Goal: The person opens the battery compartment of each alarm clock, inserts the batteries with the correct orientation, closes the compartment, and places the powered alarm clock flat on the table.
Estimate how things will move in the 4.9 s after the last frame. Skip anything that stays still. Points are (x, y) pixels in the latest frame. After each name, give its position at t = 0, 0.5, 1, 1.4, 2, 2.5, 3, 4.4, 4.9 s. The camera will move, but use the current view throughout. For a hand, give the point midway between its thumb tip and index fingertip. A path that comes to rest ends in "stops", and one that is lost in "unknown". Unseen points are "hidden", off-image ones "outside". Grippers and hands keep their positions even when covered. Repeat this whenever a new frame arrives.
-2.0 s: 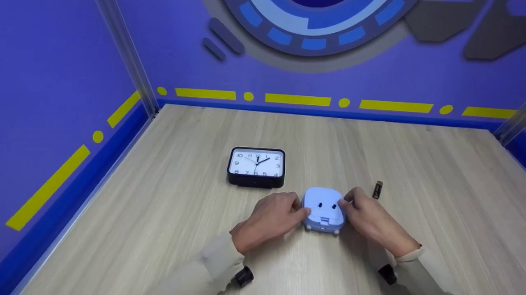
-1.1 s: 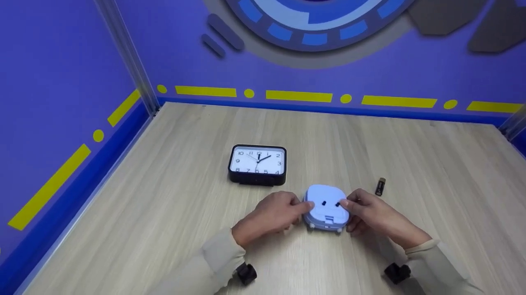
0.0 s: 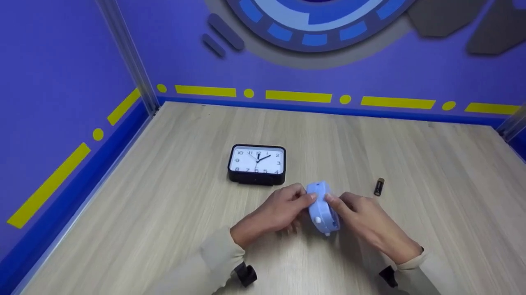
left hand: (314, 203) (315, 208) (310, 215) (312, 216) (309, 214) (308, 213) (309, 214) (311, 215) (316, 205)
right hand: (334, 207) (333, 202) (342, 193) (347, 195) (344, 207) (344, 208) (344, 208) (352, 214) (340, 208)

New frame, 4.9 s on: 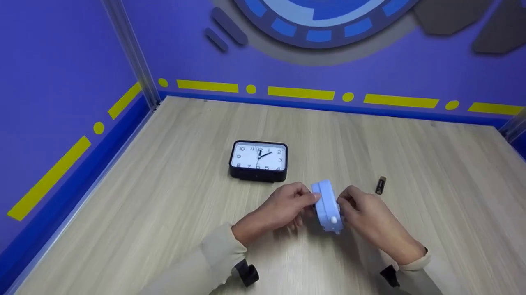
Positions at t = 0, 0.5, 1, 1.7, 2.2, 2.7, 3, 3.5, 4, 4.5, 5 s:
light blue battery cover: hidden hidden (330, 216) (325, 218) (320, 218) (319, 216) (319, 216) (321, 216) (323, 216) (351, 198) (354, 203)
left hand: (317, 202) (318, 203) (312, 216) (308, 209) stops
right hand: (342, 206) (336, 199) (348, 195) (345, 204) (326, 225) (327, 222) (327, 220) (330, 217) (332, 218) (355, 199) (365, 204)

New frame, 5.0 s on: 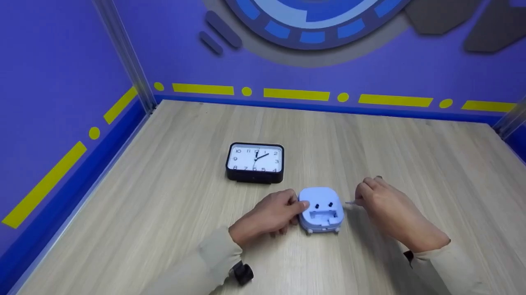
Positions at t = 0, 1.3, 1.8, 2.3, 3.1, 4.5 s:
light blue battery cover: (351, 203) (359, 213) (359, 213) (359, 213) hidden hidden
black and gold AA battery: (376, 184) (376, 184) (379, 181) (367, 181) (327, 206) (326, 215)
right hand: (362, 204) (379, 182) (378, 188) (373, 191) (335, 215) (343, 211)

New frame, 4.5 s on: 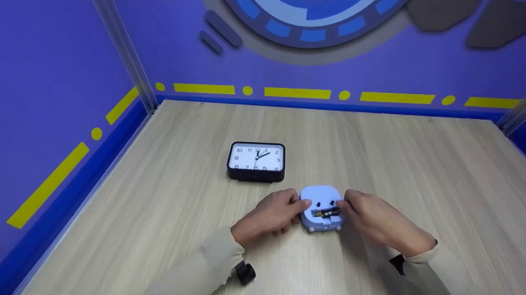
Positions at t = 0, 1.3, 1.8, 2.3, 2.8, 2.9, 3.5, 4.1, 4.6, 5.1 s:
light blue battery cover: hidden hidden (356, 208) (354, 203) (334, 204) (328, 208) (319, 213) stops
right hand: (345, 210) (340, 220) (357, 205) (359, 207) (342, 212) (338, 216) (330, 223) stops

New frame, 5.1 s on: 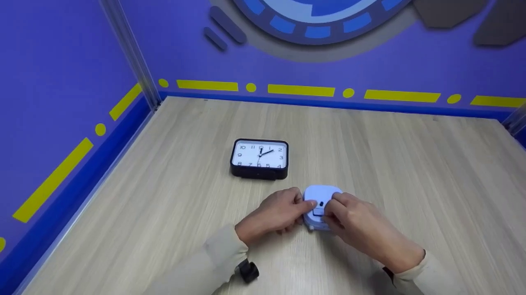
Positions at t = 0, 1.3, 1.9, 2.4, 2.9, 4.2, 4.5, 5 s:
light blue alarm clock: (321, 206) (325, 206) (325, 205) (325, 206) (325, 206) (323, 199) (326, 196) (325, 191)
light blue battery cover: (320, 211) (326, 214) (326, 214) (327, 215) (328, 213) (326, 206) (328, 203) (331, 199)
left hand: (310, 209) (312, 212) (312, 212) (312, 212) (312, 213) (310, 202) (307, 202) (317, 195)
right hand: (330, 221) (333, 200) (332, 200) (338, 199) (345, 208) (342, 203) (346, 203) (347, 199)

